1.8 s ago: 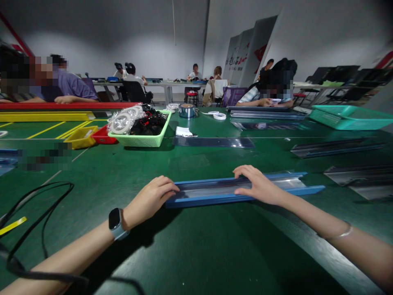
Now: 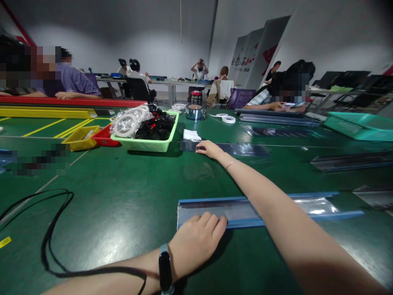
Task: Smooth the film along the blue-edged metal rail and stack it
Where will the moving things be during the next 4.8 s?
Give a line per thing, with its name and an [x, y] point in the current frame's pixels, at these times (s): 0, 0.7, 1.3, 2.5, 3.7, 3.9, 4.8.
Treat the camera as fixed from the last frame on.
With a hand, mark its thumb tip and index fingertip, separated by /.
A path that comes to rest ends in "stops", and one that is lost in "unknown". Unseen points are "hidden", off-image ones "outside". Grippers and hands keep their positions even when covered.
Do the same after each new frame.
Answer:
blue-edged metal rail lined with film: [257, 211] [255, 210] [255, 210] [265, 217] [275, 215] [276, 215] [272, 214]
left hand: [217, 232]/[225, 221] [217, 231]/[225, 219] [217, 232]/[225, 219] [218, 235]/[225, 225] [222, 236]/[228, 224] [224, 235]/[219, 228] [222, 233]/[215, 232]
right hand: [197, 152]/[197, 150] [197, 150]/[200, 148] [181, 150]/[188, 144] [205, 160]/[206, 160] [259, 229]/[264, 223] stops

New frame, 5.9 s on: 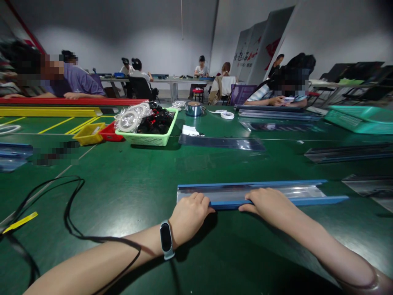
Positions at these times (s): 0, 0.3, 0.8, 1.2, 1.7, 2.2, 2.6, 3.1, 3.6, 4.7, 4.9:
blue-edged metal rail lined with film: [254, 195] [262, 197] [265, 194] [267, 193] [266, 194] [265, 194] [268, 197] stops
left hand: [212, 211]/[206, 208] [219, 210]/[218, 209] [211, 215]/[205, 206] [212, 214]/[206, 204] [212, 214]/[206, 204] [211, 213]/[206, 204] [212, 213]/[206, 205] [211, 212]/[207, 204] [211, 212]/[207, 204] stops
right hand: [242, 205]/[253, 207] [230, 218]/[225, 206] [224, 212]/[222, 200] [224, 212]/[228, 199] [223, 212]/[232, 200] [222, 211]/[231, 198] [223, 212]/[234, 205] [223, 213]/[233, 200] [224, 212]/[232, 197] [223, 214]/[232, 200] [223, 214]/[233, 201]

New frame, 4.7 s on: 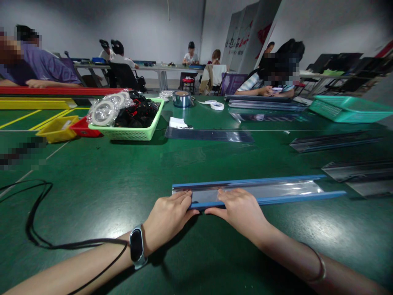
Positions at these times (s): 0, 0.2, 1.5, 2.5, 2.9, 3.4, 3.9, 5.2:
left hand: [195, 212]/[193, 200] [196, 212]/[194, 200] [173, 219]/[185, 207] [171, 215]/[181, 202] [170, 214]/[178, 204] [169, 214]/[175, 206] [171, 214]/[175, 208] [173, 215]/[184, 203]
right hand: [209, 211]/[219, 195] [209, 211]/[219, 196] [193, 216]/[185, 205] [190, 212]/[188, 201] [190, 211]/[192, 201] [190, 212]/[192, 202] [190, 214]/[182, 201] [191, 216]/[187, 201]

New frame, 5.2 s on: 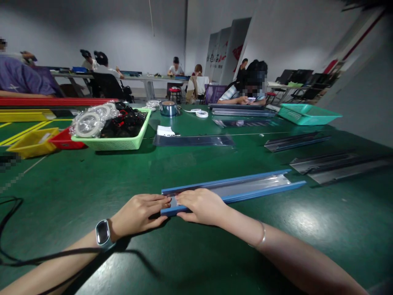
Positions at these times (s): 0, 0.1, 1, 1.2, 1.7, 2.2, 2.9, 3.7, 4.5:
blue-edged metal rail lined with film: [237, 189] [236, 190] [233, 190] [232, 188] [232, 186] [229, 187] [227, 187] [226, 188] [223, 183]
right hand: [179, 216]/[176, 203] [180, 216]/[175, 202] [178, 216]/[176, 203] [179, 214]/[175, 201] [181, 211]/[179, 198] [184, 212]/[184, 197] [185, 213]/[184, 198] [183, 212]/[176, 202] [178, 208]/[175, 198]

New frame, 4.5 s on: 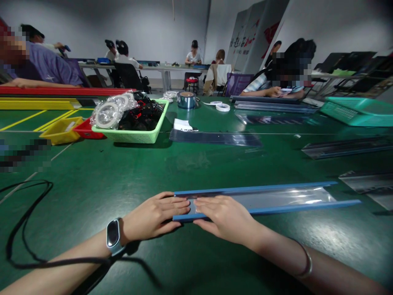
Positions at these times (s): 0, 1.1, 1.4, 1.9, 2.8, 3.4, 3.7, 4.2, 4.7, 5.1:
left hand: [178, 225]/[194, 210] [178, 225]/[192, 211] [177, 225]/[191, 211] [178, 225]/[192, 211] [192, 225]/[186, 220] [188, 224]/[180, 223] [186, 222]/[181, 220] [187, 222]/[182, 220] [187, 222]/[183, 217] [188, 222]/[184, 216]
right hand: [198, 222]/[193, 208] [199, 222]/[198, 214] [197, 226]/[205, 216] [196, 224]/[207, 213] [196, 224]/[205, 213] [192, 225]/[204, 213] [192, 223]/[202, 214] [193, 223]/[202, 213] [197, 220]/[204, 209] [196, 221]/[203, 205]

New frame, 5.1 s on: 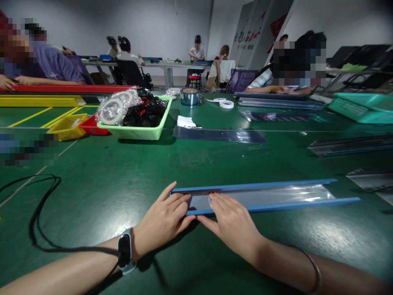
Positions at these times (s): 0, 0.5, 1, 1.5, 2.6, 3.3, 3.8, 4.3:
blue-edged metal rail lined with film: [259, 197] [259, 198] [255, 194] stops
right hand: [201, 216]/[208, 200] [200, 218]/[207, 200] [200, 216]/[205, 202] [198, 215]/[196, 199] [200, 215]/[198, 198] [199, 216]/[198, 202] [198, 216]/[198, 207] [197, 216]/[204, 209]

